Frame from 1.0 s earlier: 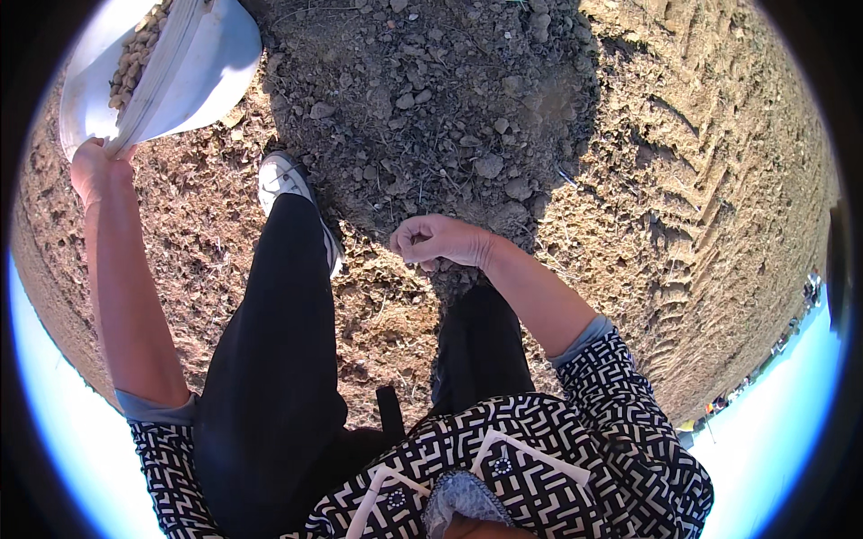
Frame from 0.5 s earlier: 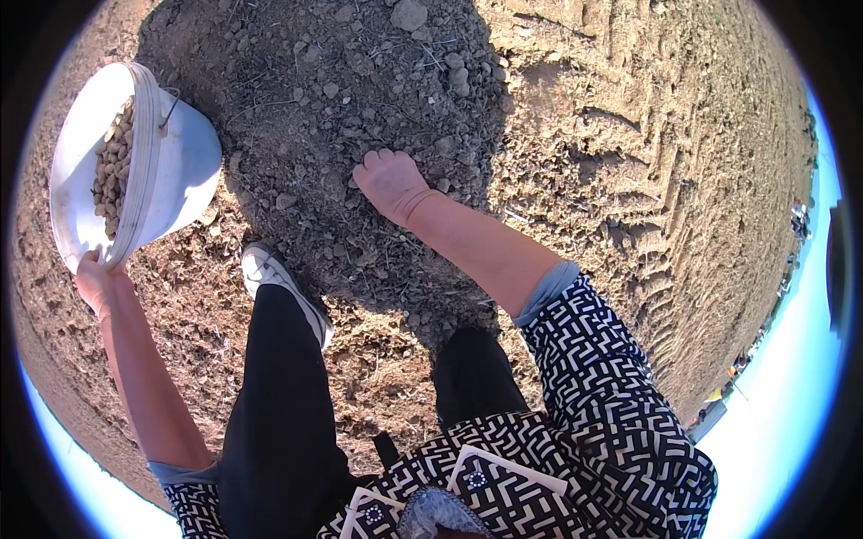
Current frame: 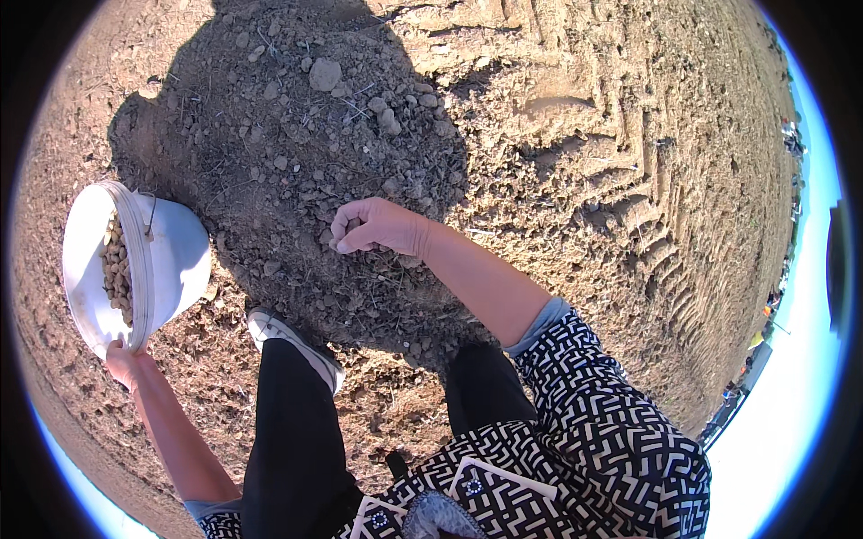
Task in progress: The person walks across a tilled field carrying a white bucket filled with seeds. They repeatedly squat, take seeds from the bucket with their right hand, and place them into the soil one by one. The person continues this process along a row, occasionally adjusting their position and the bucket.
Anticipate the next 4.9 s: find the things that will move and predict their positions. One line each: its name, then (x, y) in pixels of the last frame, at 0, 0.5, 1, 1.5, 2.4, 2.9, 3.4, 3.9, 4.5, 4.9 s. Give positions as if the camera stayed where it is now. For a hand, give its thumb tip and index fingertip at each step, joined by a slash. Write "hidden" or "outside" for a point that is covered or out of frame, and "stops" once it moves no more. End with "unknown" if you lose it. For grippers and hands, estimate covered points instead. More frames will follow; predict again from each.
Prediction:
white plastic bucket of peanuts: (135, 267) (133, 267) (129, 268) (131, 263) (134, 246) (130, 261) (126, 264) (120, 275) (127, 269) (123, 275)
handful of peanuts: hidden hidden (475, 104) (490, 151) (513, 242) (271, 49) (308, 89) hidden hidden hidden
left hand: (116, 337)/(118, 330) (112, 335)/(116, 330) (112, 338)/(115, 335) (109, 334)/(115, 330) (110, 318)/(112, 311) (120, 330)/(115, 331) (124, 332)/(114, 337) (124, 330)/(114, 337) (108, 332)/(118, 344) outside
right hand: (344, 242)/(342, 245) (436, 82)/(441, 71) (471, 82)/(469, 88) (414, 98)/(421, 100) (507, 212)/(487, 200) (266, 56)/(266, 40) (300, 65)/(296, 76) (92, 290)/(65, 259) (463, 234)/(463, 220) (451, 234)/(451, 232)

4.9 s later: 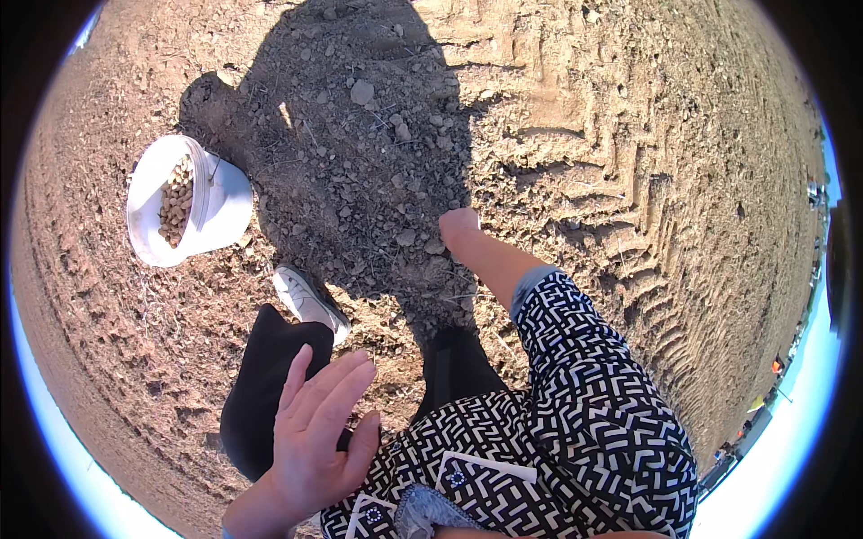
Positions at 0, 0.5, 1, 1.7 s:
left hand: (375, 418)/(369, 367) (327, 328)/(335, 269) (351, 359)/(355, 311) (389, 270)/(376, 237)
right hand: (450, 231)/(451, 231) (470, 250)/(470, 247) (459, 260)/(463, 257) (437, 45)/(437, 40)

